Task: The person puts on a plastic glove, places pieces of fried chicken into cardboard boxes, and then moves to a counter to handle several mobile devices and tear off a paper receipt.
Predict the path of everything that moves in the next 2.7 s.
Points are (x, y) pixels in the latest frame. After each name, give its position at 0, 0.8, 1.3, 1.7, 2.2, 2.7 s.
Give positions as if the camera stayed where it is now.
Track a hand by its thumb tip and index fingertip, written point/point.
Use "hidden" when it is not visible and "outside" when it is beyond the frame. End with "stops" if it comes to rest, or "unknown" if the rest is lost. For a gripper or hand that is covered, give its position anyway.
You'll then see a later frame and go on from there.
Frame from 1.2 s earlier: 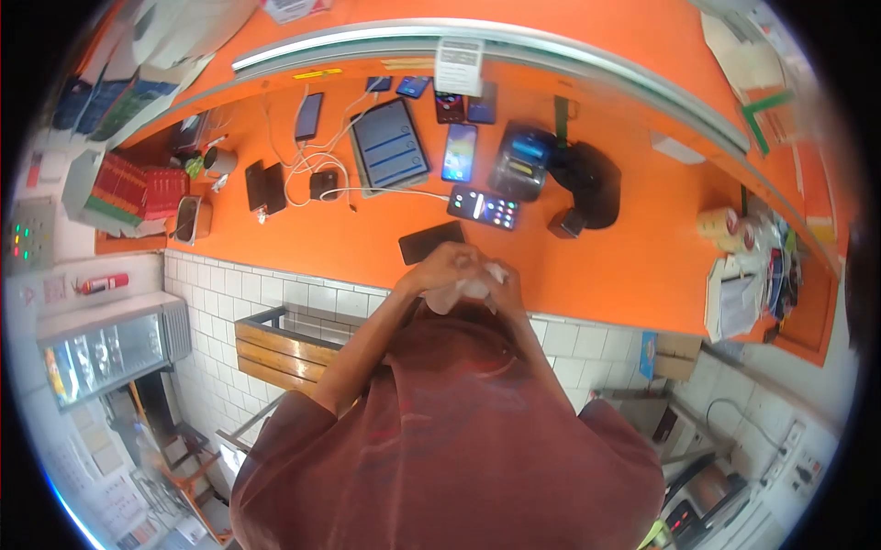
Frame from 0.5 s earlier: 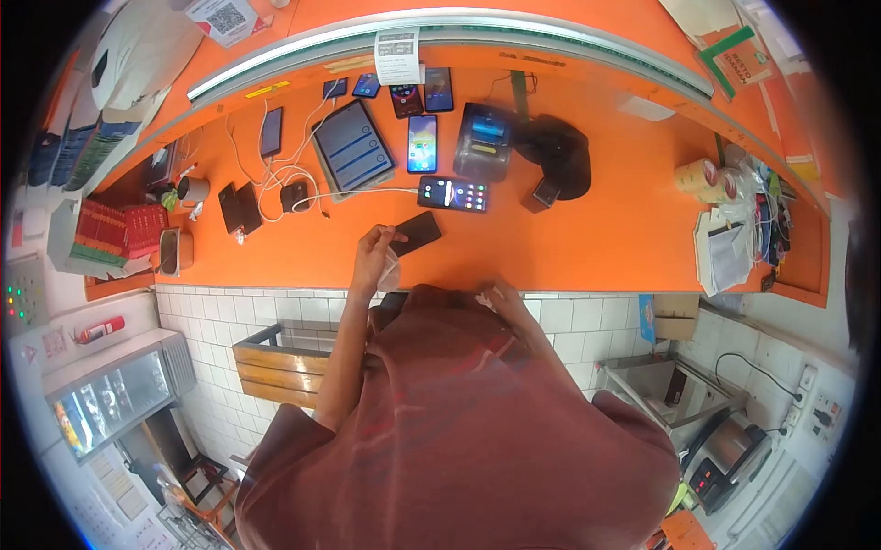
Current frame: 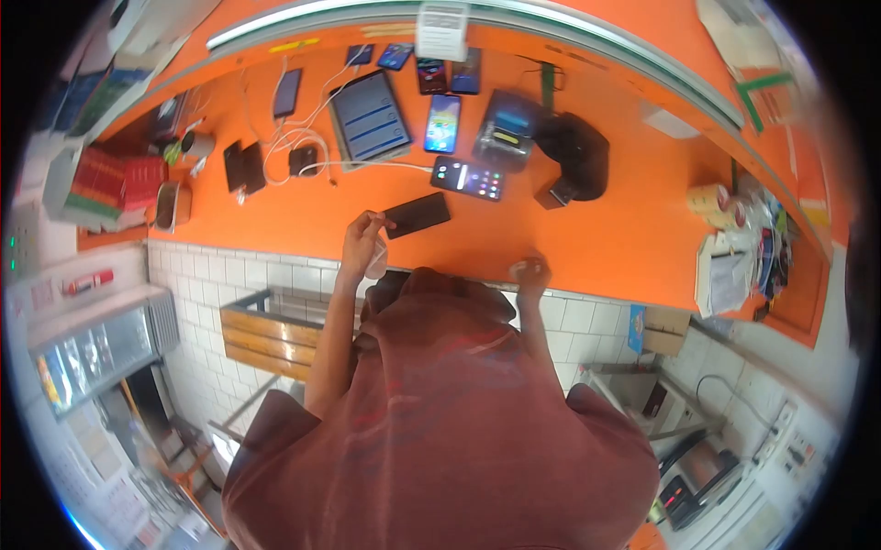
long white paper receipt: (377, 258) (305, 324) (239, 313) (183, 305) (145, 310) (128, 371)
crumpled white paper scrap: (518, 269) (470, 208) (335, 234) hidden hidden hidden
left hand: (381, 213)/(387, 227) (293, 294)/(292, 297) (226, 297)/(227, 296) (170, 294)/(172, 295) (156, 332)/(160, 330) (138, 399)/(139, 397)
right hand: (530, 254)/(525, 255) (501, 197)/(529, 201) (242, 295)/(244, 280) (179, 292)/(181, 290) (130, 287)/(132, 284) (118, 343)/(119, 344)

